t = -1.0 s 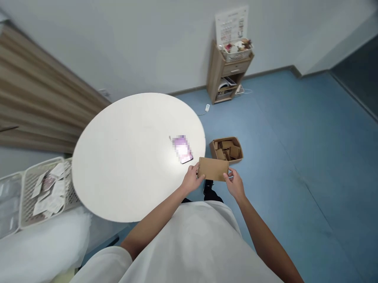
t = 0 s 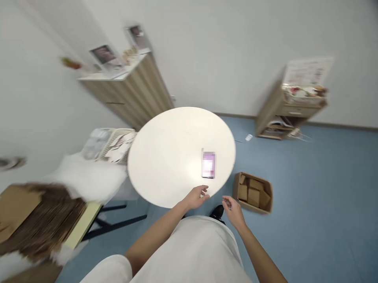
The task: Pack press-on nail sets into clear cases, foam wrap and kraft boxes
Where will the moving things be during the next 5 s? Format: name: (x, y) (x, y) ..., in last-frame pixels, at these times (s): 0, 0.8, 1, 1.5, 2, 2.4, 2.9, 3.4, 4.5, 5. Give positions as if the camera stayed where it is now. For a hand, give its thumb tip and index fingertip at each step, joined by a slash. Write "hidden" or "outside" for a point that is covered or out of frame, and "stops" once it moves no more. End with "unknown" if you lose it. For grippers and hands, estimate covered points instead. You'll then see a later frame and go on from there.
press-on nail card: hidden hidden hidden (121, 158) (121, 158) (119, 160) (119, 157) (147, 171) (161, 176) (158, 175)
left hand: (209, 197)/(209, 188) (122, 202)/(125, 197) (116, 198)/(120, 193) (103, 169)/(103, 166) (115, 163)/(114, 160) (111, 162)/(113, 156) (110, 159)/(110, 150) (135, 174)/(141, 170) (151, 175)/(156, 170) (148, 183)/(153, 167)
right hand: (224, 202)/(222, 198) (136, 195)/(138, 193) (135, 184)/(137, 183) (117, 168)/(118, 165) (118, 161)/(120, 158) (117, 160)/(119, 156) (118, 159)/(119, 152) (147, 174)/(148, 172) (156, 185)/(166, 169) (157, 184)/(164, 169)

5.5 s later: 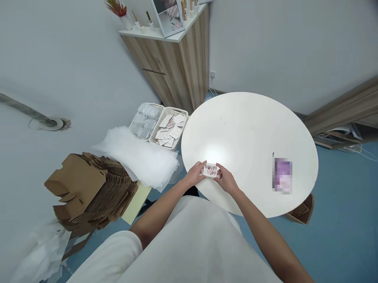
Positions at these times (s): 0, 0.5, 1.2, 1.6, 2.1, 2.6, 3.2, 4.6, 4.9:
press-on nail card: (211, 171) (195, 158) (193, 155) (191, 147) (191, 146) stops
left hand: (205, 177)/(208, 163) (189, 162)/(192, 150) (189, 162)/(189, 150) (188, 154)/(188, 143) (188, 153)/(188, 142) (188, 153)/(188, 142) (173, 184)/(175, 176) (139, 117)/(143, 117) (136, 113)/(145, 114)
right hand: (215, 178)/(216, 165) (197, 164)/(199, 153) (193, 160)/(201, 154) (192, 151)/(198, 146) (193, 150)/(198, 145) (199, 160)/(203, 155) (192, 169)/(192, 169) (154, 111)/(157, 109) (151, 109)/(154, 108)

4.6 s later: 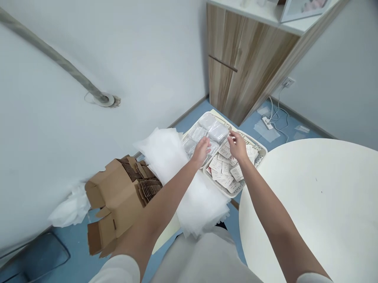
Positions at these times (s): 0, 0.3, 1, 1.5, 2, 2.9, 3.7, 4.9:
clear hinged plastic case: hidden (216, 137) (221, 212) outside outside outside outside outside
left hand: (206, 140)/(208, 137) (204, 132)/(210, 131) (214, 214)/(213, 201) outside outside outside outside outside
right hand: (229, 137)/(229, 131) (224, 132)/(225, 128) (229, 230)/(233, 226) outside outside outside outside outside

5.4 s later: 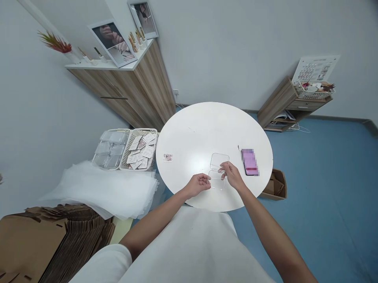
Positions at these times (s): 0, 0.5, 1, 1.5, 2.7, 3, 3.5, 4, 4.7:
press-on nail card: (168, 158) (168, 158) (168, 158) (168, 158) (168, 158) (168, 158) (169, 158) (169, 159) (189, 172)
left hand: (212, 187)/(211, 180) (210, 188)/(208, 182) (209, 185)/(206, 178) (209, 187)/(207, 179) (180, 178)/(180, 173) (162, 163)/(164, 155) (163, 163)/(165, 156) (162, 163)/(166, 155) (184, 178)/(186, 165)
right hand: (225, 164)/(220, 167) (222, 182)/(222, 177) (220, 185)/(220, 178) (220, 186)/(220, 179) (198, 181)/(199, 175) (179, 171)/(179, 163) (172, 164)/(174, 154) (172, 164)/(173, 155) (193, 180)/(195, 166)

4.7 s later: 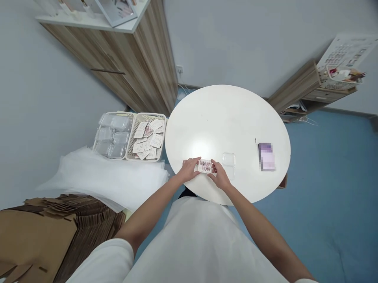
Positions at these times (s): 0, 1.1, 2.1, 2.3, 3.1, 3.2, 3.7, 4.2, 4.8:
press-on nail card: (205, 166) (228, 171) (229, 172) (228, 173) (239, 174) (240, 174) (241, 171) (239, 169) (243, 170)
clear hinged plastic case: (228, 167) (228, 167) (228, 167) (229, 169) (239, 169) (241, 169) (240, 170) (239, 168) (242, 170)
left hand: (199, 172)/(202, 158) (223, 178)/(224, 167) (223, 176)/(223, 171) (224, 174)/(224, 170) (232, 175)/(229, 168) (233, 175)/(230, 168) (232, 172)/(229, 166) (231, 170)/(229, 164) (236, 175)/(232, 173)
right hand: (209, 174)/(211, 160) (232, 180)/(232, 167) (234, 177)/(234, 168) (235, 177)/(233, 168) (250, 165)/(245, 160) (251, 163)/(246, 159) (251, 169)/(248, 166) (249, 173)/(245, 165) (249, 176)/(248, 168)

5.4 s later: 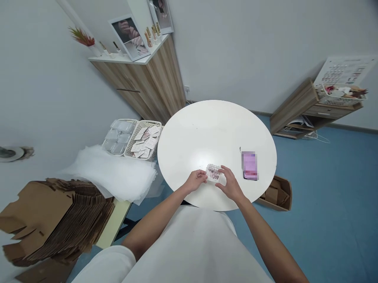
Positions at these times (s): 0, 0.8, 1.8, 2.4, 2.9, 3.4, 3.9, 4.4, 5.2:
press-on nail card: (214, 175) (180, 163) (168, 151) stops
clear hinged plastic case: (214, 175) (180, 163) (168, 150) stops
white foam wrap sheet: (112, 172) (112, 172) (112, 172) (112, 172) (112, 172) (112, 172) (112, 172) (111, 171) (120, 164)
left hand: (208, 176)/(207, 176) (176, 169)/(175, 161) (165, 159)/(165, 151) (165, 158)/(164, 150) (163, 164)/(160, 156) (137, 188)/(136, 182) (131, 190)/(127, 182) (128, 190)/(125, 182) (131, 174)/(126, 172)
right hand: (217, 184)/(218, 171) (184, 171)/(185, 157) (171, 158)/(175, 150) (170, 157)/(175, 148) (170, 160)/(174, 151) (150, 180)/(147, 175) (135, 181)/(132, 172) (132, 174)/(132, 168) (142, 160)/(147, 157)

